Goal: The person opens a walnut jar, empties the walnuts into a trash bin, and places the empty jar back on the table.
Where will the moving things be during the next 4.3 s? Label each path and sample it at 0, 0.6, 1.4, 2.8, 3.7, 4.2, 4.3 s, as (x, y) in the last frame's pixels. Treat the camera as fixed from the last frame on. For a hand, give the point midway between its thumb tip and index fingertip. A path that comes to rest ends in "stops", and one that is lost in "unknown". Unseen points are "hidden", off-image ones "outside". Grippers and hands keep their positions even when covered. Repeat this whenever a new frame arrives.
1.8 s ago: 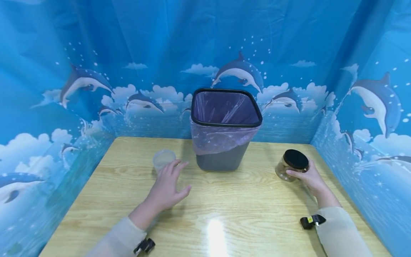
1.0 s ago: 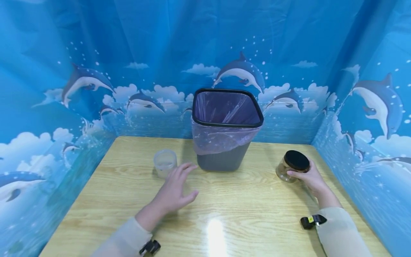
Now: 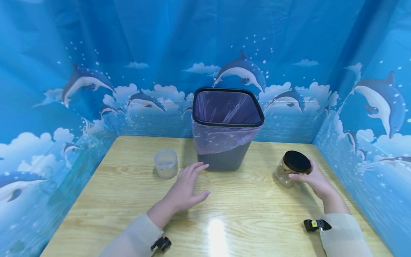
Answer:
clear jar of walnuts: (290, 171) (285, 172) (279, 175) (266, 181) (258, 183) (254, 184) (253, 185)
black round jar lid: (297, 161) (292, 162) (283, 165) (269, 171) (259, 174) (254, 174) (254, 175)
left hand: (208, 178) (211, 176) (220, 175) (235, 174) (244, 170) (247, 172) (248, 172)
right hand: (294, 165) (291, 166) (282, 170) (269, 174) (259, 178) (255, 179) (253, 179)

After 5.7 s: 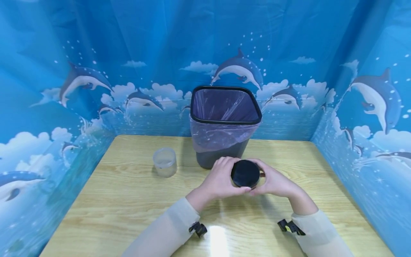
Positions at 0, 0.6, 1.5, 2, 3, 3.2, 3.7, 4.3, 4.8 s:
clear jar of walnuts: (249, 182) (248, 180) (247, 177) (246, 175) stops
black round jar lid: (245, 174) (244, 170) (241, 168) (237, 166) (233, 170) (232, 170) (230, 171) stops
left hand: (245, 175) (243, 173) (241, 169) (238, 167) (237, 170) (236, 171) (234, 171) stops

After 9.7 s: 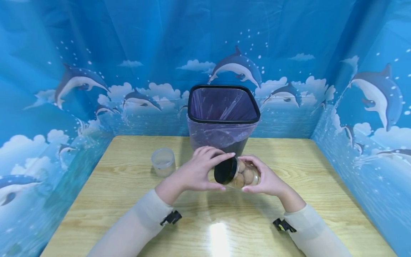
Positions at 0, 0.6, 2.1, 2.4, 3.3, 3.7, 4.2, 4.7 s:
black round jar lid: (225, 170) (225, 169) (225, 171) (224, 170) (223, 167) (221, 166) (218, 166) (210, 167)
left hand: (229, 173) (229, 169) (229, 173) (229, 171) (226, 167) (226, 164) (221, 162) (213, 165)

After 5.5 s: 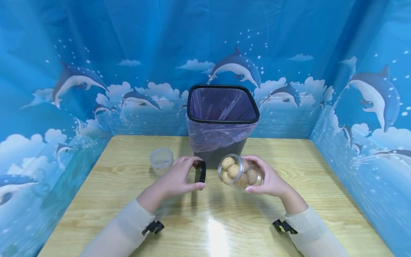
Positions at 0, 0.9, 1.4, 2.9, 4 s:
black round jar lid: (200, 173) (195, 182) (192, 186) (184, 192) (189, 194)
left hand: (203, 172) (197, 181) (194, 184) (183, 192) (188, 193)

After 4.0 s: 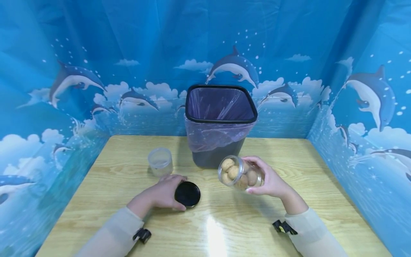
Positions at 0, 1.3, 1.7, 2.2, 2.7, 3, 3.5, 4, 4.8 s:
left hand: (186, 193) (185, 195) (185, 195) (185, 195) (186, 193) (186, 188) (188, 178) (188, 164) (188, 145)

